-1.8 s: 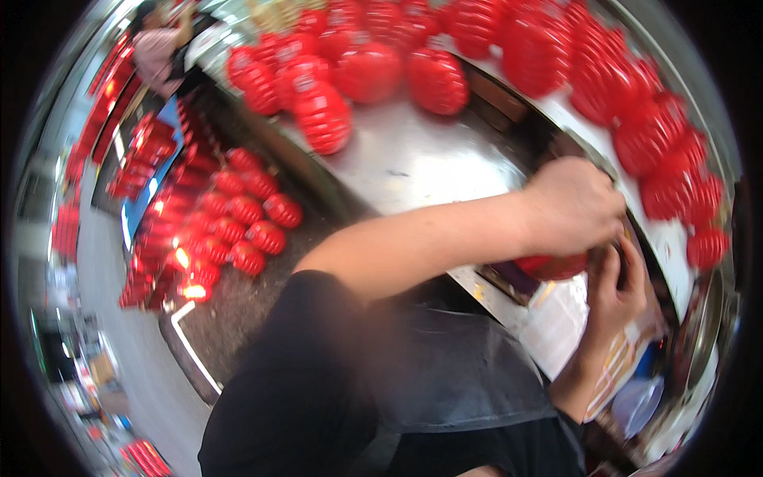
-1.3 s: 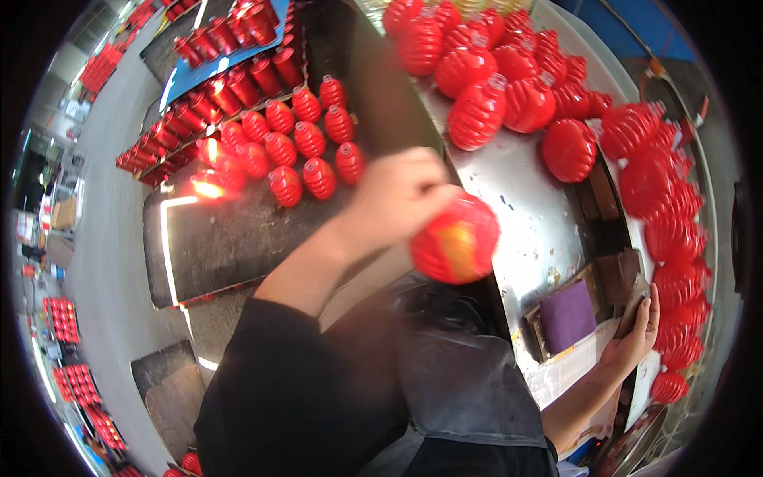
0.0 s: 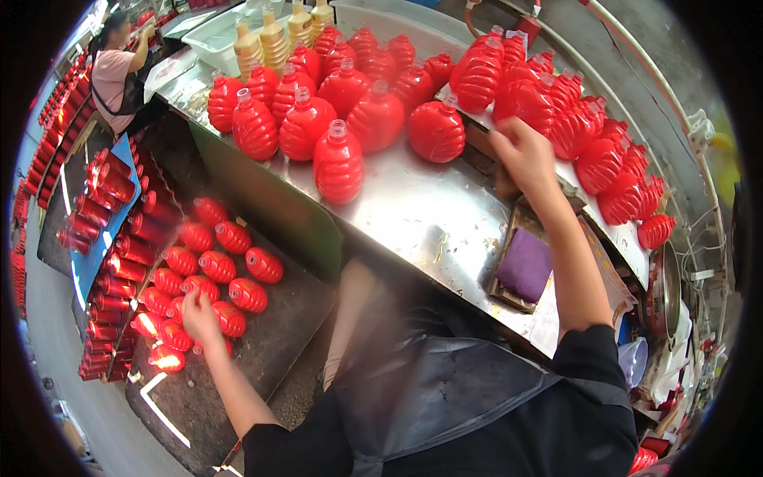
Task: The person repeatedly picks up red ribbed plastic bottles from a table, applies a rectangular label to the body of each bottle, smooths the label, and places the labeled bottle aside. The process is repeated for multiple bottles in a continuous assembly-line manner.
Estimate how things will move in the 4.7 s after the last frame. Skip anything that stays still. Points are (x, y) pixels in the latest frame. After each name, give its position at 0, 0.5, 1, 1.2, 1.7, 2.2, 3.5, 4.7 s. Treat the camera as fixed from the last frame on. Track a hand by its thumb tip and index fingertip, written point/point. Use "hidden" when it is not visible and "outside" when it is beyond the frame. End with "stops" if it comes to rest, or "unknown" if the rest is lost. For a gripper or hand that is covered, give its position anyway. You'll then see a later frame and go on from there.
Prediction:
red ribbed plastic bottle: (436, 131) (433, 130) (444, 154) (554, 207) (670, 290) (656, 294) (565, 260) (537, 233)
red ribbed plastic bottle: (339, 165) (342, 168) (385, 189) (417, 183) (447, 170) (455, 168) stops
flat brown scraper: (504, 179) (461, 169) (474, 175) (605, 238) hidden hidden (594, 283) (583, 343)
left hand: (202, 294)/(195, 290) (345, 128)/(330, 118) (382, 146)/(378, 140) (420, 143)/(419, 134) (450, 134)/(453, 133) (446, 145)/(445, 128) (561, 279)/(585, 236) (541, 219)/(526, 192)
right hand: (494, 135)/(500, 132) (446, 130)/(460, 117) (470, 135)/(473, 134) (602, 199)/(596, 199) (682, 302)/(677, 304) (660, 308)/(660, 310) (590, 232)/(588, 229) (580, 305)/(570, 312)

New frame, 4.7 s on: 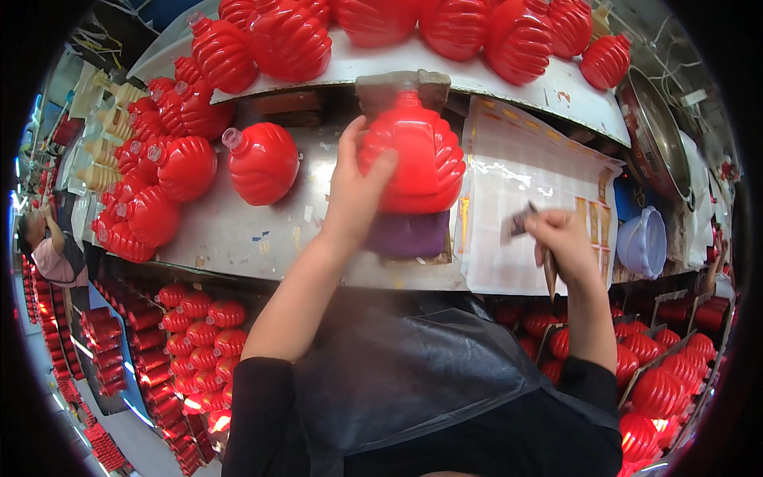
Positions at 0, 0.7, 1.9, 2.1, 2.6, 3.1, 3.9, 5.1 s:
flat brown scraper: (550, 270) hidden (473, 223) (473, 225) (470, 225) (469, 199) (456, 117) (453, 171)
gold rectangular label: (517, 223) (416, 161) (419, 153) stops
left hand: (389, 149)/(367, 119) (415, 137)/(386, 112) (406, 163)/(384, 119) (416, 171)/(384, 123) (412, 171)/(378, 120) (427, 179)/(378, 114) (428, 180)/(381, 114) (385, 150)/(377, 118)
right hand: (525, 220)/(518, 231) (437, 225)/(426, 202) (435, 176)/(442, 121) (432, 177)/(441, 121) (431, 173)/(438, 111) (431, 155)/(416, 118) (448, 98)/(437, 85) (451, 174)/(450, 152)

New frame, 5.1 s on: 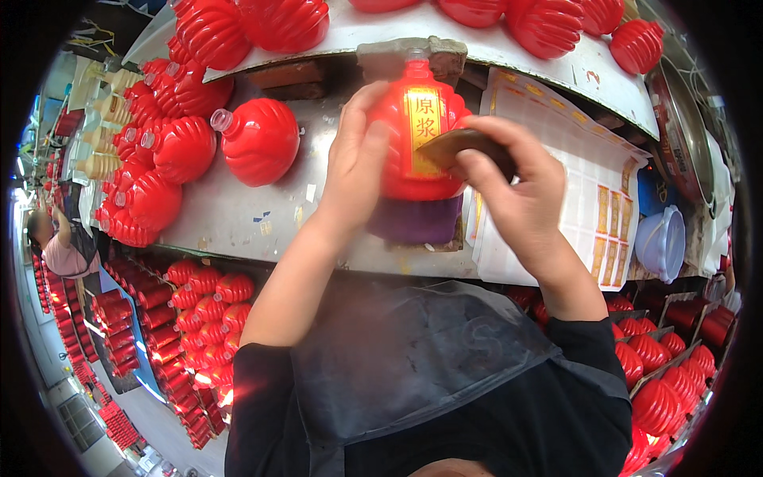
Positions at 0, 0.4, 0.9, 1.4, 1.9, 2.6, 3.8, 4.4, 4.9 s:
red ribbed plastic bottle: (420, 137) (423, 137) (427, 154) (428, 169) (421, 147) (417, 138) (428, 167) (412, 153) (340, 260)
flat brown scraper: (467, 153) (429, 62) (463, 106) (443, 117) (455, 163) (445, 166) (458, 127) (438, 211) (506, 98)
gold rectangular label: (424, 131) (428, 139) (436, 171) (435, 184) (427, 143) (428, 130) (436, 180) (430, 151) (432, 186)
left hand: (390, 127)/(382, 90) (419, 112)/(390, 81) (419, 96)/(409, 91) (434, 135)/(405, 83) (409, 81)/(400, 83) (396, 66)/(400, 73) (388, 106)/(398, 99) (409, 70)/(407, 52) (418, 137)/(405, 131)
right hand: (465, 156)/(465, 131) (435, 59)/(432, 31) (472, 105)/(467, 66) (459, 111)/(446, 71) (462, 190)/(460, 189) (452, 194)/(446, 192) (459, 127)/(446, 88) (450, 222)/(438, 215) (501, 87)/(496, 54)

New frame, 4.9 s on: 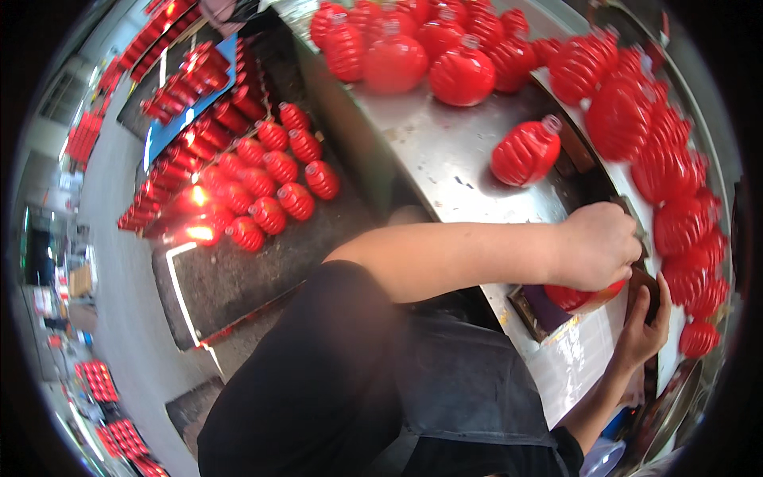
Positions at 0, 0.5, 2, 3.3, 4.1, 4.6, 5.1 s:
red ribbed plastic bottle: (584, 284) (276, 254) (220, 231) hidden hidden hidden hidden
red ribbed plastic bottle: (526, 153) (526, 153) hidden (662, 426) (604, 316) (594, 260) (595, 258)
red ribbed plastic bottle: (463, 74) (463, 74) (463, 74) (553, 178) stops
flat brown scraper: (643, 295) (616, 186) hidden hidden (618, 367) (545, 423) hidden
gold rectangular label: (600, 296) (284, 252) hidden hidden hidden hidden hidden
left hand: (623, 271)/(617, 261) (270, 231)/(262, 237) (322, 114)/(325, 107) (559, 154)/(556, 125) (577, 337)/(627, 316) (605, 243)/(609, 214) (595, 235)/(599, 211)
right hand: (646, 288)/(659, 273) (629, 184)/(623, 160) unknown

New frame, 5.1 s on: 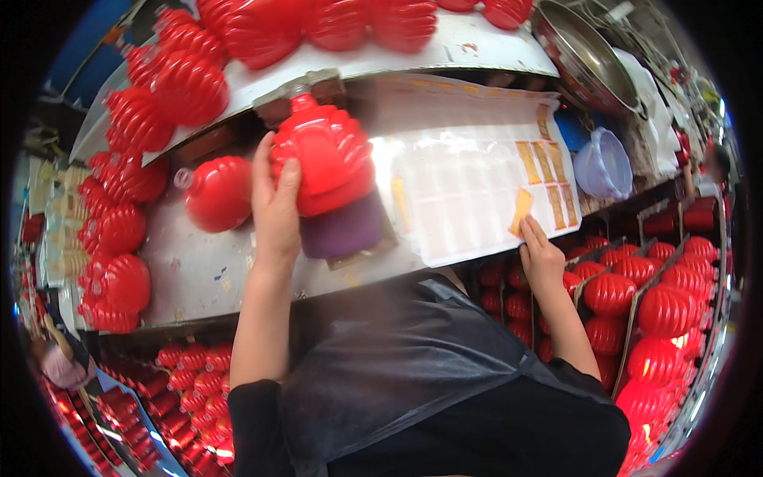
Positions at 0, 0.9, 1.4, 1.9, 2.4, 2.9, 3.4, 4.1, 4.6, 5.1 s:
flat brown scraper: hidden hidden (386, 184) (387, 169) (398, 199) (395, 202) (405, 192) (397, 196) (398, 178) (391, 176)
gold rectangular label: (521, 212) (330, 151) (327, 158) (330, 153) stops
left hand: (289, 158)/(277, 133) (319, 136)/(290, 117) (331, 161)/(280, 129) (354, 184)/(284, 140) (326, 164)/(289, 138) (326, 165)/(289, 140) (311, 160)/(288, 133) (331, 164)/(287, 135) (334, 166)/(288, 137) (339, 170)/(291, 142)
right hand: (527, 243)/(526, 223) (365, 170)/(338, 163) (352, 161)/(332, 130) (341, 144)/(320, 116) (347, 164)/(338, 108) (343, 167)/(339, 111) (352, 150)/(341, 110) (342, 162)/(337, 103) (345, 136)/(326, 99) (344, 152)/(318, 116)

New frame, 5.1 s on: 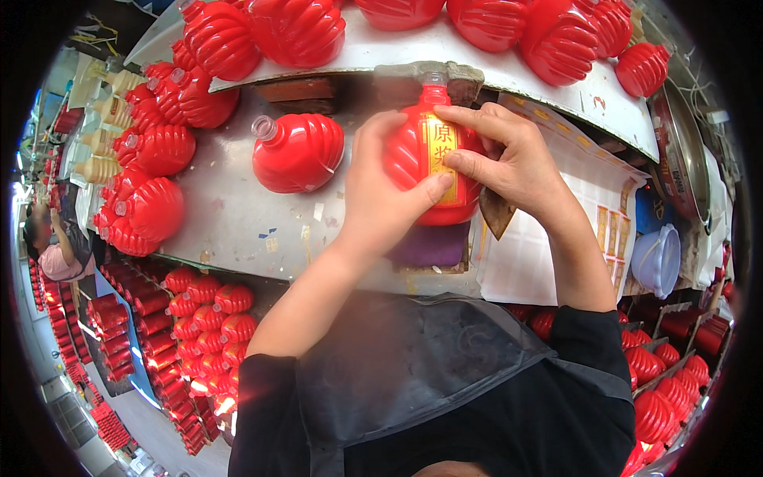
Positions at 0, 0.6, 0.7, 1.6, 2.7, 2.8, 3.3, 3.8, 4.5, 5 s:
red ribbed plastic bottle: (434, 160) (435, 163) (437, 161) (436, 159) (442, 181) (442, 183) (437, 176) (436, 176) (443, 183) (435, 158)
flat brown scraper: (496, 207) (451, 136) (467, 96) (448, 106) (461, 130) (460, 129) (474, 192) (456, 201) (464, 132) (437, 218)
gold rectangular label: (442, 159) (441, 163) (443, 157) (441, 159) (446, 196) (446, 200) (443, 184) (442, 176) (448, 200) (439, 158)
left hand: (445, 178)/(398, 123) (446, 178)/(397, 119) (440, 174)/(399, 119) (427, 151)/(403, 108) (460, 172)/(425, 111) (462, 169)/(428, 115) (433, 116)/(416, 105) (424, 112)/(415, 107) (458, 159)/(422, 109) (406, 90)/(410, 92)
right hand: (456, 161)/(442, 110) (454, 126)/(446, 96) (477, 103)/(465, 84) (454, 100)/(448, 74) (473, 128)/(467, 94) (469, 128)/(465, 94) (488, 217)/(491, 219) (467, 224)/(456, 225) (467, 126)/(467, 99) (443, 245)/(436, 245)

